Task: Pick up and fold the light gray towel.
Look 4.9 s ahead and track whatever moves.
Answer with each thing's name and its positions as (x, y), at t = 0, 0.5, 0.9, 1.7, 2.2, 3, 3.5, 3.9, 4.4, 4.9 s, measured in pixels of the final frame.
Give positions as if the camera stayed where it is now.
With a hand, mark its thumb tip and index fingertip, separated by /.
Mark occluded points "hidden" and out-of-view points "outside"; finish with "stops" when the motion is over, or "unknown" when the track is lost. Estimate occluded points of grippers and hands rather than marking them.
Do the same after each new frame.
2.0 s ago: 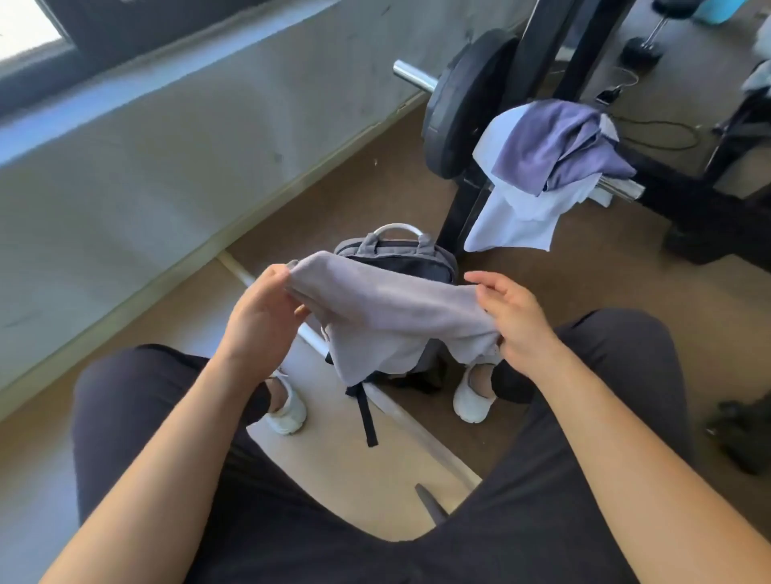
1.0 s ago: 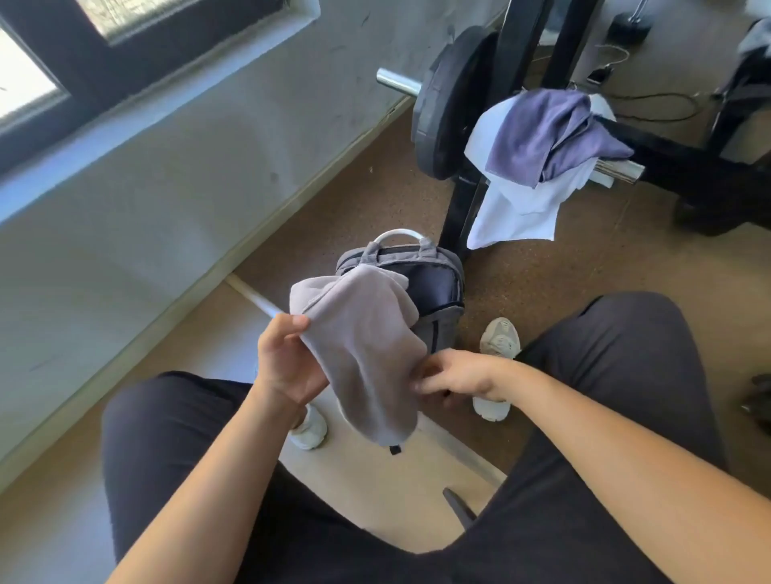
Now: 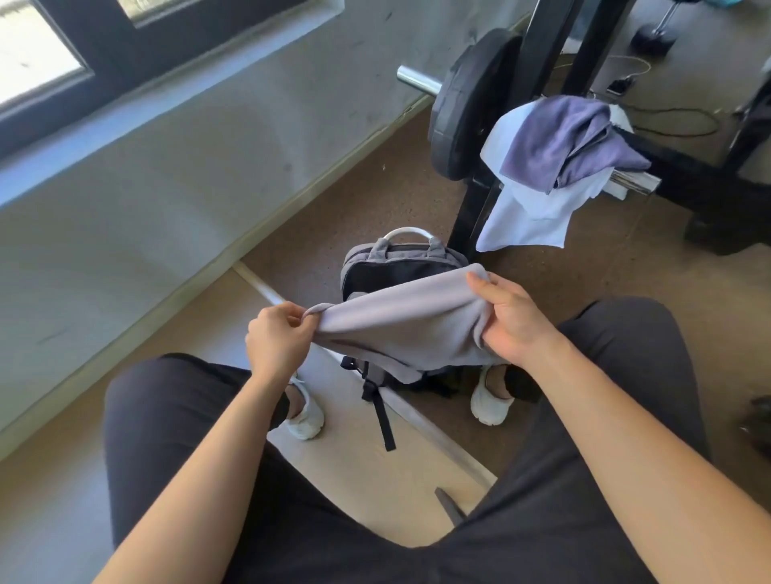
light gray towel: (410, 323) (398, 330) (401, 327) (411, 328) (403, 323) (380, 284) (395, 284) (384, 307) (402, 343) (390, 363)
left hand: (313, 313)/(312, 321) (313, 296)/(320, 299) (303, 303)/(304, 296) (330, 294)/(340, 287) (317, 312)/(334, 295) (286, 212)/(271, 243) (398, 240)/(389, 252) (403, 246)/(406, 258) (367, 311)/(353, 290) (335, 357)/(360, 362)
right hand: (464, 276)/(454, 275) (483, 281)/(484, 268) (500, 280)/(489, 272) (505, 281)/(498, 265) (502, 294)/(489, 286) (484, 207)/(481, 216) (415, 212)/(409, 246) (388, 280)/(380, 261) (415, 312)/(413, 308) (426, 350)/(410, 342)

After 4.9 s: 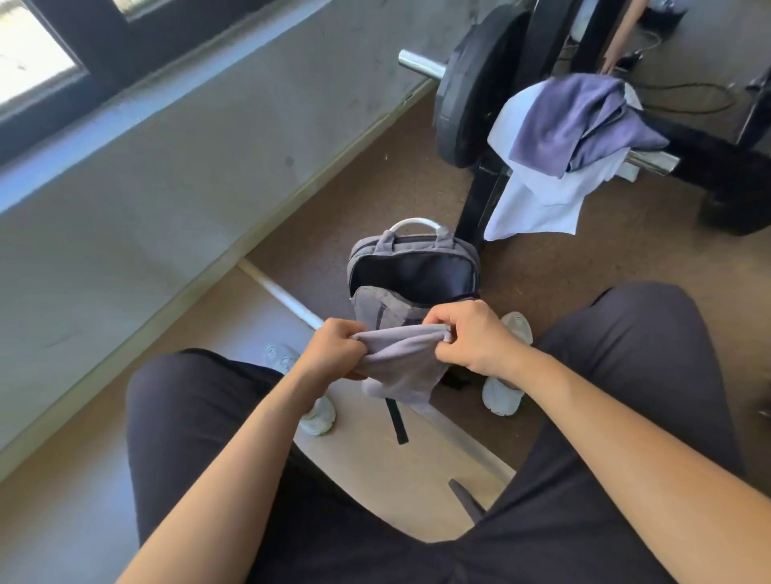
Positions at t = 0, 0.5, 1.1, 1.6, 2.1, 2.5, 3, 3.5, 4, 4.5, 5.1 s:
light gray towel: (402, 359) (404, 353) (416, 347) (418, 334) (389, 329) (422, 339) (412, 320) (407, 313) (412, 308) (410, 316) (408, 329)
left hand: (347, 354)/(372, 358) (344, 353)/(360, 356) (360, 321)/(366, 337) (409, 332)/(413, 339) (358, 294)/(386, 296) (400, 336)/(405, 337) (388, 314)/(388, 308) (376, 303)/(380, 280) (378, 313)/(386, 302) (370, 332)/(363, 319) (360, 343)/(366, 346)
right hand: (439, 344)/(423, 336) (429, 336)/(414, 329) (449, 293)/(452, 311) (473, 269)/(446, 274) (425, 318)/(411, 314) (448, 293)/(437, 301) (457, 278)/(456, 278) (435, 310)/(431, 279) (451, 306)/(438, 275) (458, 304)/(431, 292) (437, 328)/(435, 307)

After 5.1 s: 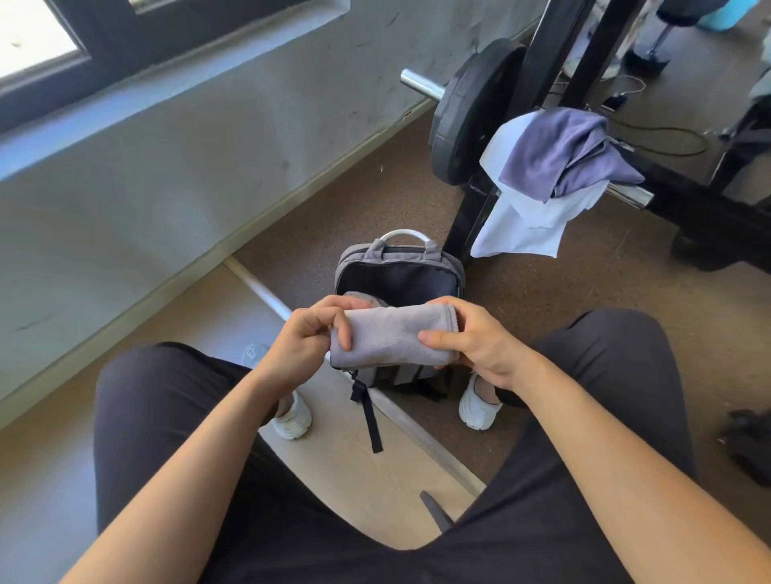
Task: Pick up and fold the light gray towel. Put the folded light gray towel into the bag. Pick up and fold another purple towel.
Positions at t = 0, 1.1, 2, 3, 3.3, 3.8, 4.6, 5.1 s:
light gray towel: (392, 335) (368, 329) (409, 306) hidden hidden hidden hidden hidden
left hand: (343, 346)/(349, 348) (372, 347)/(356, 334) (399, 307)/(399, 299) (425, 358)/(423, 349) (416, 363)/(417, 353) (439, 306)/(442, 310) (541, 164)/(530, 169) (528, 134)/(535, 144)
right hand: (419, 336)/(419, 316) (438, 299)/(434, 290) (435, 334)/(440, 271) (434, 340)/(436, 286) (437, 337)/(436, 288) (445, 286)/(446, 278) (574, 188)/(582, 181) (585, 179)/(587, 167)

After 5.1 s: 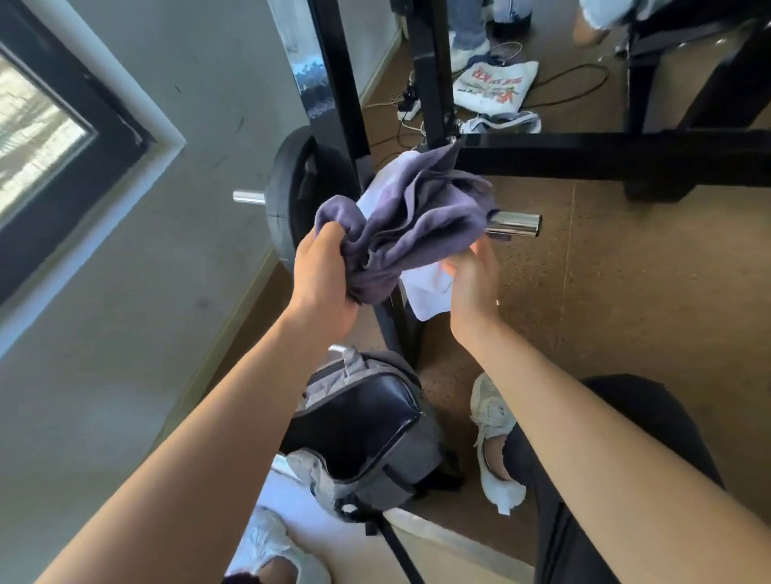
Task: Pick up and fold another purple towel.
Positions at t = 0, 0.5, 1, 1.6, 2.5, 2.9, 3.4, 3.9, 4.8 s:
purple towel: (404, 225) (307, 409) (307, 470) (331, 522) (346, 485) (334, 510) (333, 507) (340, 505) (341, 473)
left hand: (347, 240)/(365, 241) (252, 388)/(258, 406) (218, 510)/(237, 505) outside/(254, 577) outside/(291, 554) outside outside/(281, 555) (238, 554)/(243, 549) (171, 542)/(189, 530)
right hand: (446, 246)/(445, 228) (421, 254)/(445, 238) (295, 509)/(279, 495) outside (322, 492)/(275, 522) (304, 507)/(301, 521) (289, 561)/(265, 543) (327, 558)/(291, 543) (362, 455)/(344, 443)

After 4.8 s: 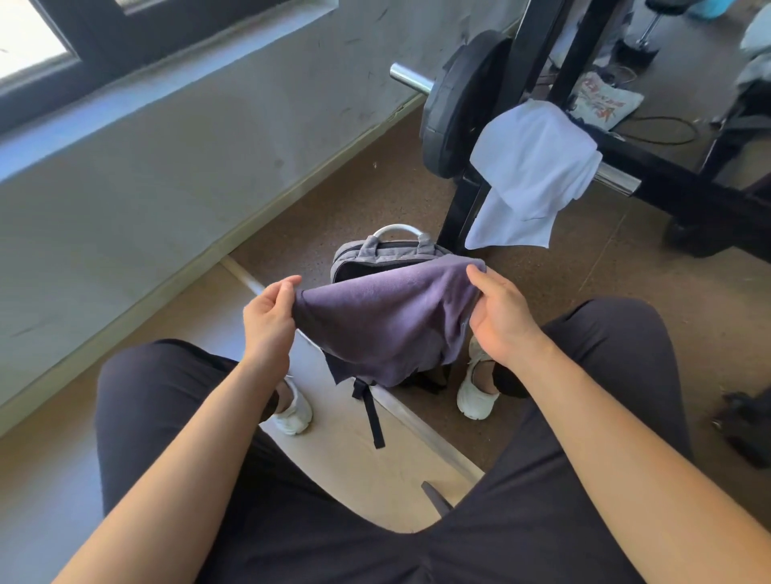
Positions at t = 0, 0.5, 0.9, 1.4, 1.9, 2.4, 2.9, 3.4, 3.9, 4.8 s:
purple towel: (390, 317) (402, 252) (400, 288) (397, 300) (398, 317) (398, 260) (381, 232) (356, 240) (370, 271) (388, 324)
left hand: (289, 283)/(304, 281) (293, 215)/(299, 194) (299, 251)/(307, 230) (325, 267)/(323, 267) (332, 289)/(333, 301) (307, 185)/(302, 215) (265, 154)/(273, 161) (224, 154)/(221, 184) (227, 206)/(239, 209) (357, 303)/(358, 298)
right hand: (466, 271)/(448, 265) (493, 205)/(479, 198) (484, 242)/(475, 227) (465, 269)/(463, 270) (455, 293)/(465, 308) (491, 204)/(482, 196) (481, 188)/(472, 196) (485, 183)/(477, 172) (497, 206)/(493, 204) (417, 295)/(418, 283)

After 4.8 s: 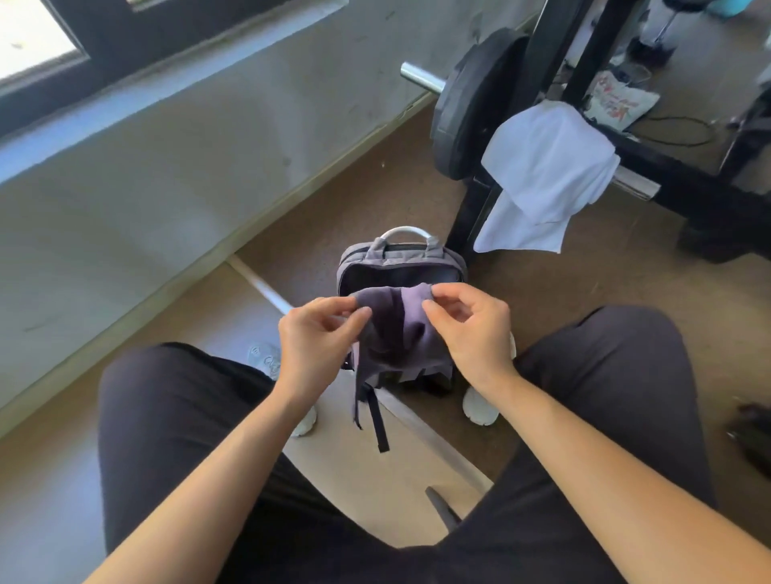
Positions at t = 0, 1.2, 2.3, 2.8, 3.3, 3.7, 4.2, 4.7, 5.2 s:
purple towel: (398, 331) (396, 361) (395, 339) (405, 339) (388, 344) (399, 332) (400, 327) (399, 310) (394, 315)
left hand: (366, 310)/(367, 305) (358, 361)/(371, 331) (354, 291)/(357, 264) (391, 346)/(404, 339) (368, 325)/(383, 318) (364, 311)/(351, 333) (368, 309)/(367, 302) (367, 322)/(363, 286) (358, 324)/(361, 288)
right hand: (428, 302)/(429, 290) (422, 335)/(417, 327) (434, 293)/(405, 284) (460, 271)/(440, 272) (417, 315)/(408, 315) (426, 303)/(436, 313) (427, 300)/(426, 288) (423, 309)/(417, 289) (425, 319)/(412, 290)

